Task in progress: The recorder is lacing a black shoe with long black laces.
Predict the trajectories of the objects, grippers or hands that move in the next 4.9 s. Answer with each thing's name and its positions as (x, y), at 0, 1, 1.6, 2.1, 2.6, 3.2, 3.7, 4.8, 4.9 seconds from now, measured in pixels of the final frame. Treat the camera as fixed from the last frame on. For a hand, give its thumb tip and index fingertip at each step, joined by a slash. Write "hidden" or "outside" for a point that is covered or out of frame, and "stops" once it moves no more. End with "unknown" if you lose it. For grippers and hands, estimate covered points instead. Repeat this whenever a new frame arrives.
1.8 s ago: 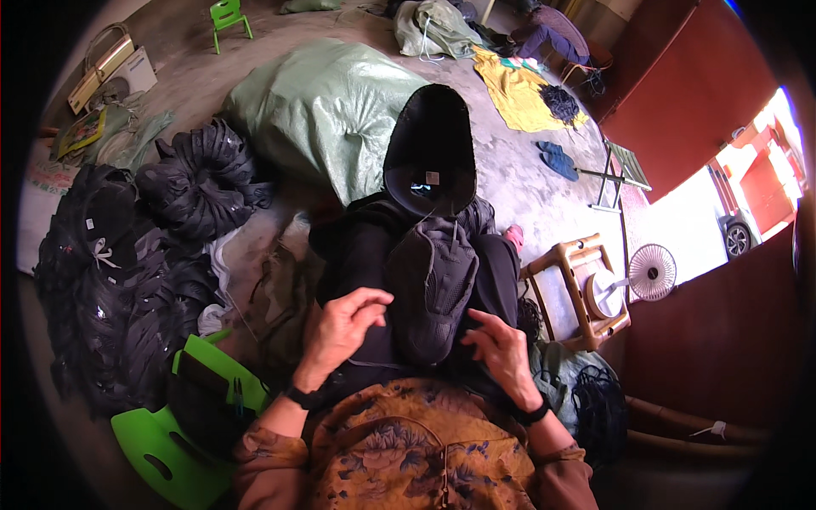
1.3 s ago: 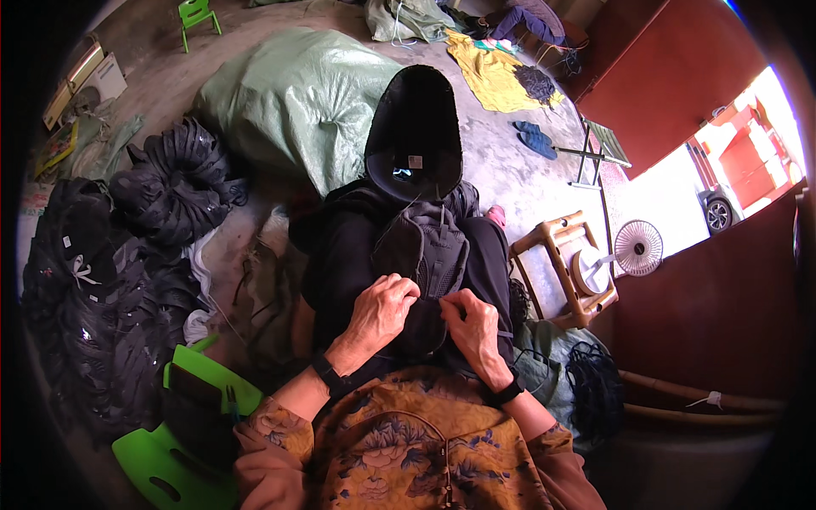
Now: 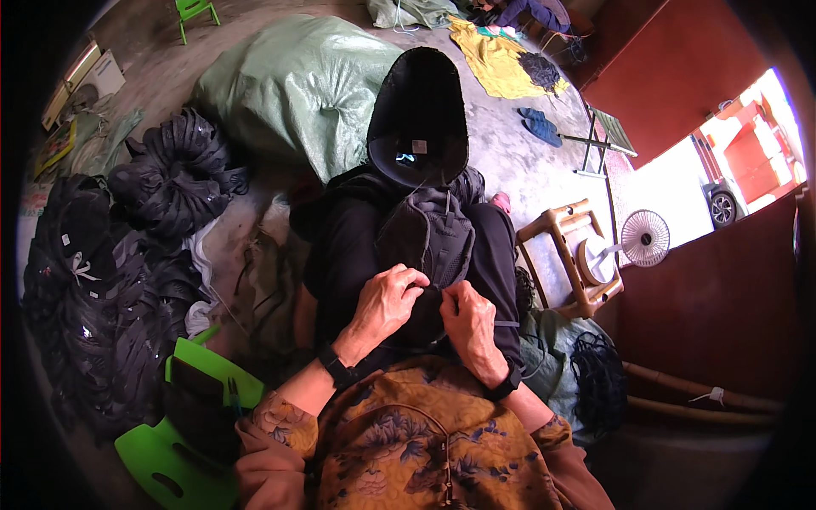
left hand: (420, 288)/(423, 281) (423, 287)/(425, 281) (223, 236)/(229, 228) (44, 275)/(44, 274) unknown
right hand: (444, 294)/(451, 295) (436, 286)/(448, 292) (618, 304)/(613, 294) (702, 355)/(701, 350) (691, 355)/(693, 349) (467, 299)/(467, 290) (459, 297)/(463, 297) (453, 294)/(457, 297) (452, 294)/(457, 297)

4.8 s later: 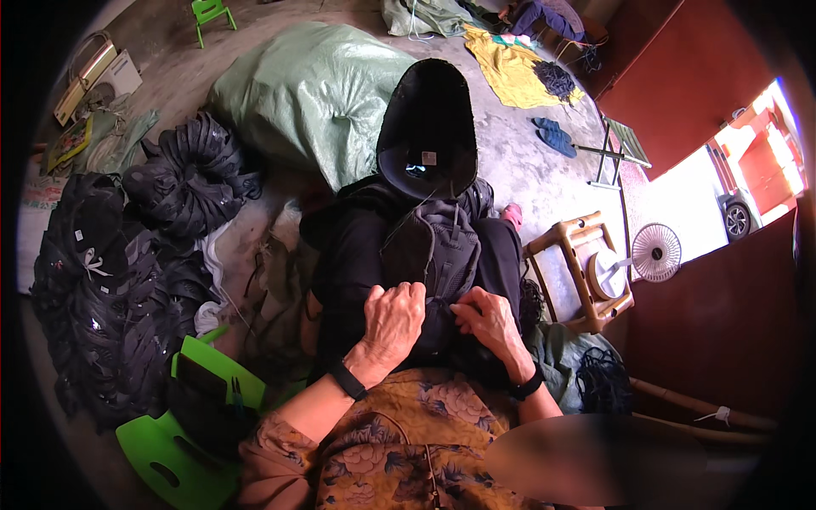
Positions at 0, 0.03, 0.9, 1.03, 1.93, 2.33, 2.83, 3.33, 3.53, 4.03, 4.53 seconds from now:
black shoe upper: (432, 238) (433, 238) (435, 239) (434, 237) (444, 238) (443, 237) (446, 237) (449, 235) (446, 232) (452, 228) (454, 229)
long black shoelace: (437, 301) (438, 301) (445, 297) (446, 290) (454, 283) (454, 276) (458, 274) (462, 271) (459, 268) (472, 260) (476, 259)
left hand: (417, 299)/(415, 300) (417, 299)/(414, 301) (420, 299)/(420, 298) (424, 302)/(423, 298) (429, 310)/(437, 301) (429, 308)/(428, 305) (431, 305)/(429, 302) (437, 302)/(433, 302) (434, 301)/(432, 300) (440, 298)/(440, 294) (444, 300)/(443, 295)
right hand: (455, 307)/(460, 309) (455, 306)/(460, 309) (457, 310)/(463, 308) (460, 311)/(466, 304) (460, 324)/(470, 311) (463, 320)/(468, 309) (461, 319)/(468, 308) (470, 311)/(468, 305) (470, 297)/(467, 297) (467, 290)/(477, 287) (476, 300)/(481, 291)

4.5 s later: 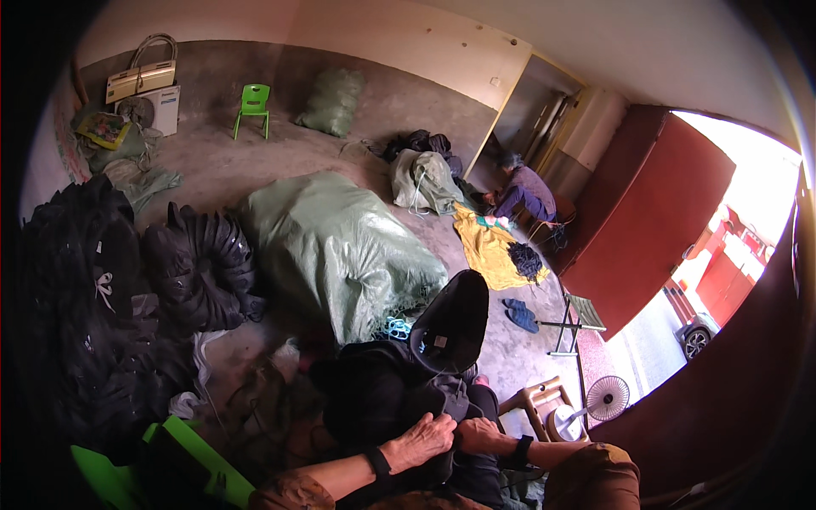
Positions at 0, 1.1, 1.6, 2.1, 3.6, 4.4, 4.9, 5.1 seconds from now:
left hand: (441, 440)/(439, 437) (449, 438)/(448, 435) (450, 437)/(449, 435) (450, 439)/(447, 437) (435, 439)/(439, 439) (435, 439)/(435, 439) (422, 440)/(430, 438) (433, 438)/(444, 430)

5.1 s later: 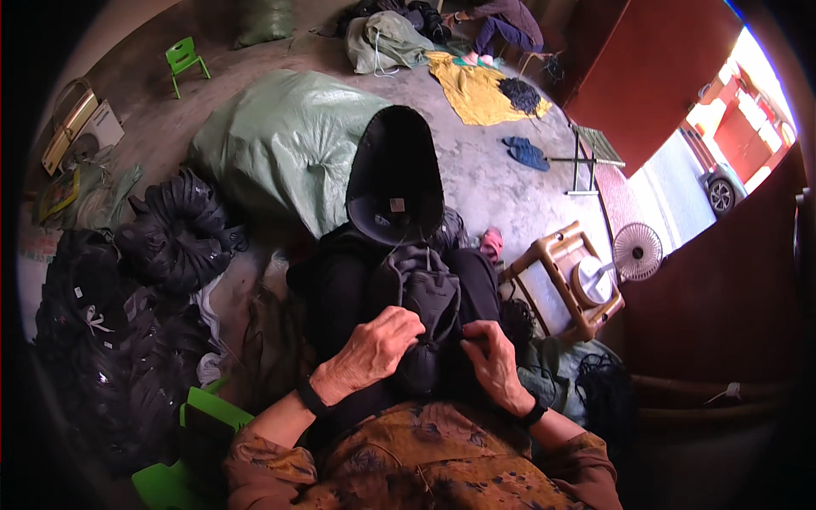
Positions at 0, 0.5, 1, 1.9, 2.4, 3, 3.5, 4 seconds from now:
black shoe upper: (416, 278) (413, 282) (413, 280) (414, 275) (429, 276) stops
long black shoelace: (426, 326) (433, 344) (435, 338) (429, 306) (445, 305) (442, 296) stops
left hand: (410, 341)/(419, 329) (423, 338)/(430, 336) (430, 335)/(433, 334) (411, 342)/(413, 336) (431, 343)/(426, 343) (440, 340)/(437, 338) stops
right hand: (462, 347)/(471, 333) (436, 358)/(447, 360) (428, 360)/(435, 359) (441, 345)/(440, 337) (452, 334)/(453, 332) (451, 331)/(462, 325) (470, 340)/(470, 335) (457, 333)/(465, 329)

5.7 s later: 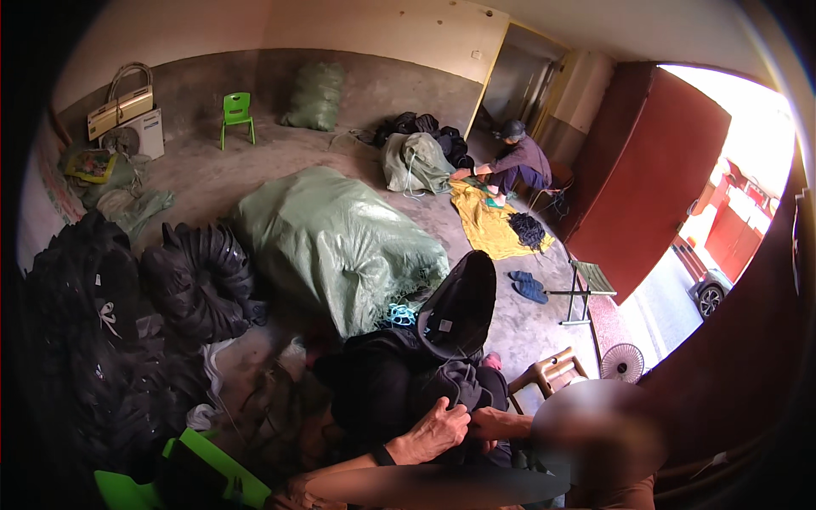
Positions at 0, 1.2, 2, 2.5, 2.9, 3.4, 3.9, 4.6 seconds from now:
long black shoelace: (460, 400) (449, 427) (449, 417) (451, 413) stops
left hand: (459, 431)/(453, 430) (433, 424)/(434, 426) (452, 415)/(429, 415) (449, 421)/(448, 415) (444, 422)/(451, 409) (445, 422)/(448, 413) stops
right hand: (467, 433)/(474, 438) (459, 438)/(463, 434) (464, 454)/(463, 442) (458, 433)/(445, 428) (457, 437)/(450, 421) (462, 431)/(453, 422) (455, 430)/(450, 422) (448, 433)/(451, 425)

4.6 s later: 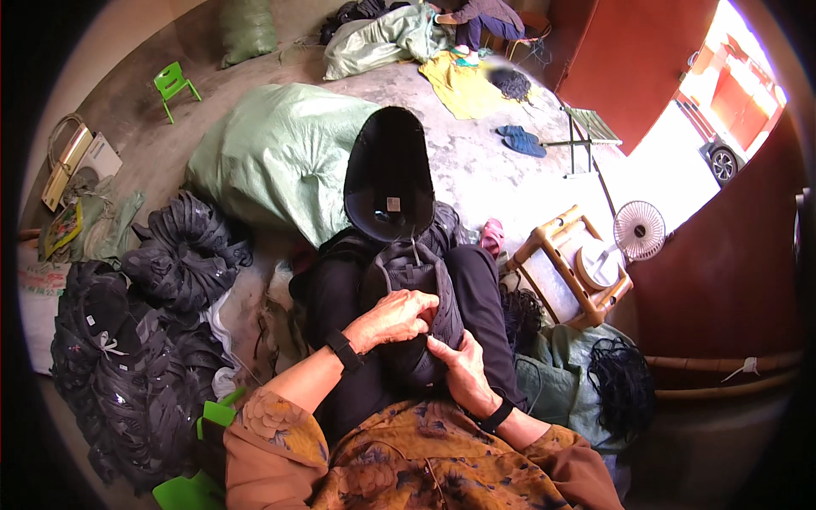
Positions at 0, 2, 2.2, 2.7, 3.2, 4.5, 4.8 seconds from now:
long black shoelace: (433, 309) (439, 307) (431, 302) (442, 316) (442, 303) (440, 326) (435, 327)
left hand: (423, 326)/(425, 316) (433, 319)/(436, 313) (430, 322)/(437, 310) (439, 308)/(445, 308) (425, 357)/(416, 307) (386, 335)/(382, 332) (392, 330)/(389, 328)
right hand: (430, 340)/(437, 325) (460, 337)/(458, 319) (443, 304)/(431, 290) (438, 338)/(437, 329) (589, 249)/(597, 235) (562, 280)/(555, 272) (482, 297)/(473, 294)

